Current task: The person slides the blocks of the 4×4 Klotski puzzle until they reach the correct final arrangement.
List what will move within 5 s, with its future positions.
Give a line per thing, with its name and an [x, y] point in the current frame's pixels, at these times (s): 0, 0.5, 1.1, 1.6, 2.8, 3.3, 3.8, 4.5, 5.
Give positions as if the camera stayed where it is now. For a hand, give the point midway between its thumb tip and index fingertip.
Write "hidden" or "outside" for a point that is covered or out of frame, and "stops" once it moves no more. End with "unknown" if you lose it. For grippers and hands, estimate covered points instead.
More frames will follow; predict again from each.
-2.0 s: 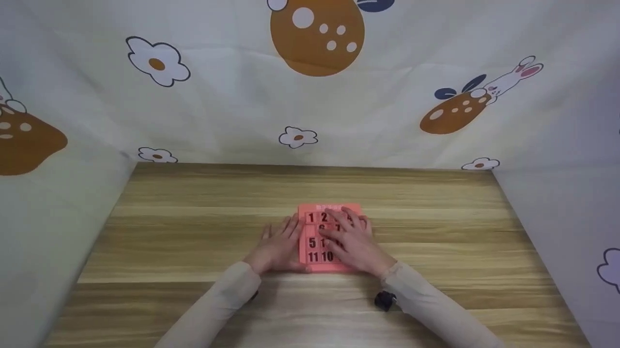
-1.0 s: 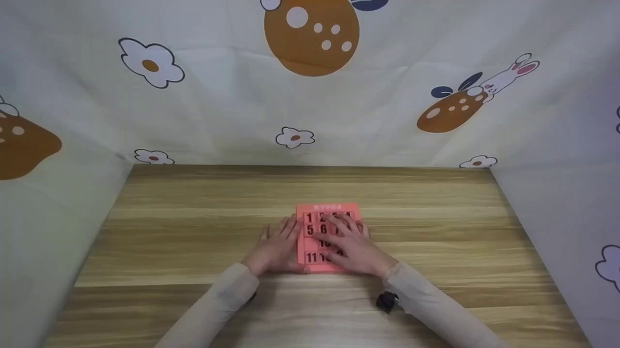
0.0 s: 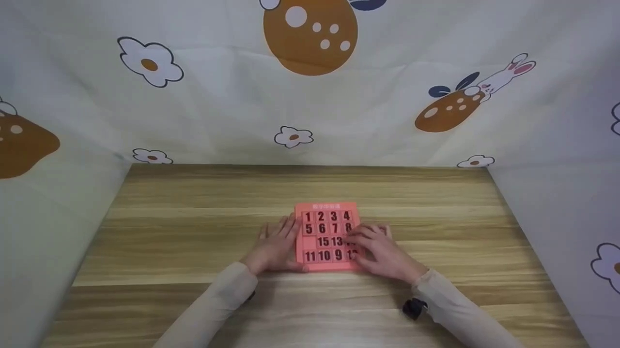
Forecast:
pink number 9 tile: [338, 255] [338, 255] [338, 255] [336, 241] [337, 242] [337, 242] [324, 243] stops
pink number 10 tile: [325, 255] [325, 255] [325, 255] [325, 255] [325, 255] [325, 255] [325, 255] [337, 256] [336, 242]
pink number 13 tile: [337, 242] [337, 242] [323, 243] [323, 243] [323, 242] [325, 256] stops
pink number 15 tile: [324, 242] [324, 242] [309, 243] stops
right hand: [344, 252] [341, 255] [329, 259] [339, 257] [326, 253] [328, 260] [331, 254] [339, 268] [339, 260]

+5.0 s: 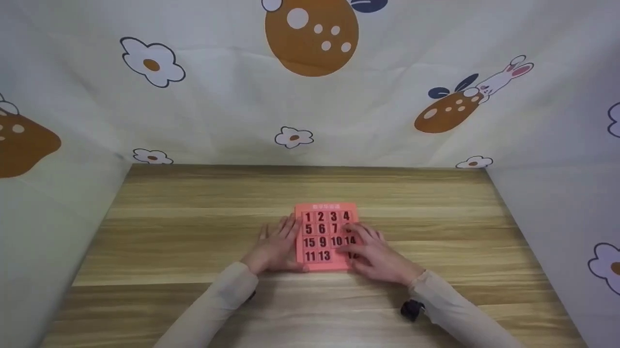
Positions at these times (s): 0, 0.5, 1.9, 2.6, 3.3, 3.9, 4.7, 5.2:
pink number 9 tile: [323, 243] [323, 243] [323, 243] [309, 242] stops
pink number 10 tile: [336, 242] [336, 241] [336, 241] [336, 241] [328, 242] [323, 242] stops
pink number 11 tile: [310, 256] [310, 256] [310, 256] [310, 256] [310, 256] [310, 256] [310, 256] [340, 254]
pink number 13 tile: [325, 256] [327, 256] hidden hidden [339, 255] [339, 255] [336, 242] [337, 241]
pink number 15 tile: [309, 243] [309, 243] [309, 251] [310, 257] stops
right hand: [339, 260] [329, 266] [314, 263] [313, 257] [329, 253] [339, 267] stops

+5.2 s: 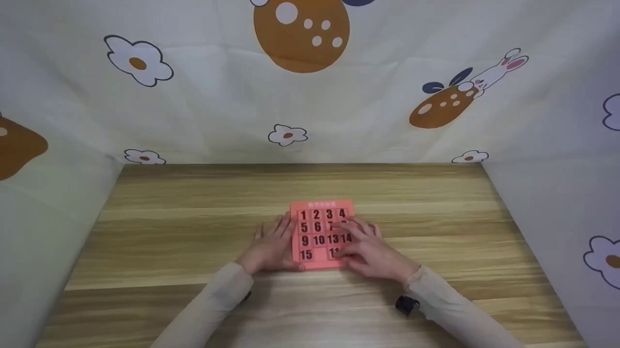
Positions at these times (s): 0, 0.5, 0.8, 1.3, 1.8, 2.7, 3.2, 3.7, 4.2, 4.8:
pink number 9 tile: [305, 241] [305, 241] [305, 241] [305, 241] [305, 241] [306, 255] stops
pink number 10 tile: [319, 241] [319, 241] [319, 241] [319, 241] [319, 241] [319, 241] [306, 241] stops
pink number 13 tile: [333, 239] [333, 239] [333, 239] [333, 239] [333, 239] [333, 239] [333, 239] [331, 239] [319, 240] [319, 240]
pink number 15 tile: [306, 255] [306, 255] [306, 255] [306, 255] [307, 255] [321, 254] stops
right hand: [335, 263] [340, 255] [350, 252] [343, 254] [312, 265] [313, 258] [315, 250] [335, 249] [333, 260] [336, 262]

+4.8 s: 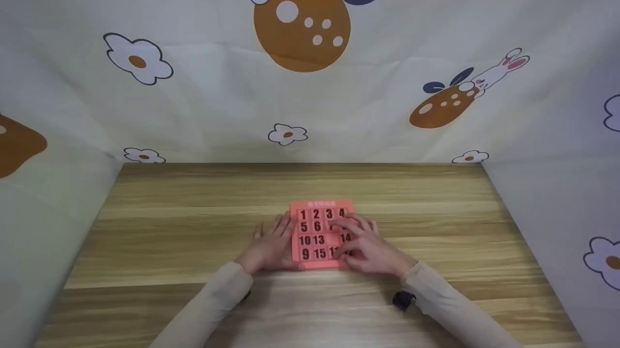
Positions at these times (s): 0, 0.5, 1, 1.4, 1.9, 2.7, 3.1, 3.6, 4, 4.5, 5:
pink number 9 tile: [305, 254] [305, 254] [305, 254] [305, 254] [305, 254] [305, 254] [305, 254] [305, 254] [305, 246] [305, 240] [305, 240]
pink number 10 tile: [305, 241] [305, 241] [305, 241] [305, 241] [305, 241] [305, 241] [305, 241] [318, 240] stops
pink number 11 tile: [334, 252] [333, 239] stops
pink number 13 tile: [319, 240] [319, 240] [319, 240] [319, 240] [319, 241] [319, 254] stops
pink number 15 tile: [320, 253] [320, 253] [320, 253] [334, 253] stops
right hand: [336, 262] [337, 256] [328, 260] [336, 260] [322, 255] [323, 266] [305, 254] [319, 253] [310, 263] [318, 250] [343, 242]

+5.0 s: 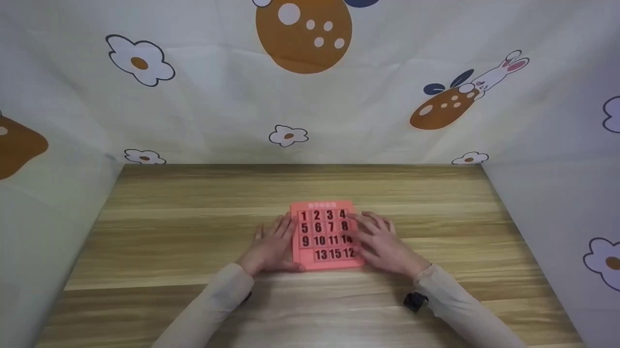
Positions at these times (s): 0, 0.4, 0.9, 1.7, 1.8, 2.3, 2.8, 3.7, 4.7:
pink number 13 tile: [322, 255] [322, 255] [318, 255] [307, 255] stops
pink number 14 tile: [347, 239] [347, 239] [347, 239] [347, 239] [347, 239] [347, 239] [346, 239] [349, 253] [349, 253]
pink number 15 tile: [335, 254] [335, 254] [331, 254] [321, 255] stops
right hand: [344, 243] [349, 254] [328, 267] [332, 263] [332, 263] [355, 256] [348, 249] [352, 254] [348, 263]

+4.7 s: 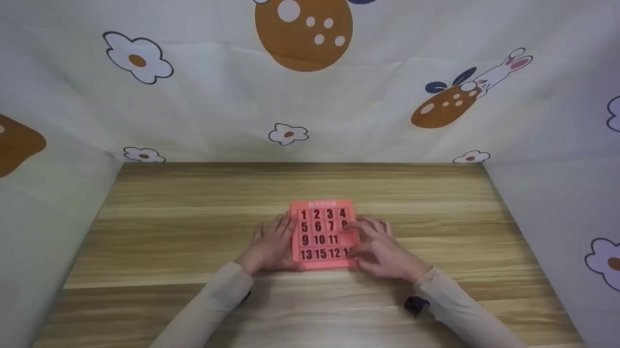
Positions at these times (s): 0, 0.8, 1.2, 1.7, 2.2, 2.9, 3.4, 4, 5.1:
pink number 10 tile: [320, 240] [320, 240] [320, 240] [320, 240] [320, 240] [311, 240] [305, 241] stops
pink number 11 tile: [333, 239] [333, 239] [333, 239] [333, 239] [333, 239] [333, 239] [333, 240] [319, 240] [319, 240]
pink number 12 tile: [334, 253] [347, 253] hidden hidden hidden hidden [346, 248] stops
pink number 13 tile: [306, 254] [306, 254] [306, 254] [307, 254] [321, 254] stops
pink number 14 tile: [349, 252] [340, 239] stops
pink number 15 tile: [321, 253] [321, 253] [321, 253] [335, 253] stops
right hand: [348, 263] [343, 262] [321, 267] [312, 267] [312, 256] [312, 257] [330, 248] [349, 245] [341, 261]

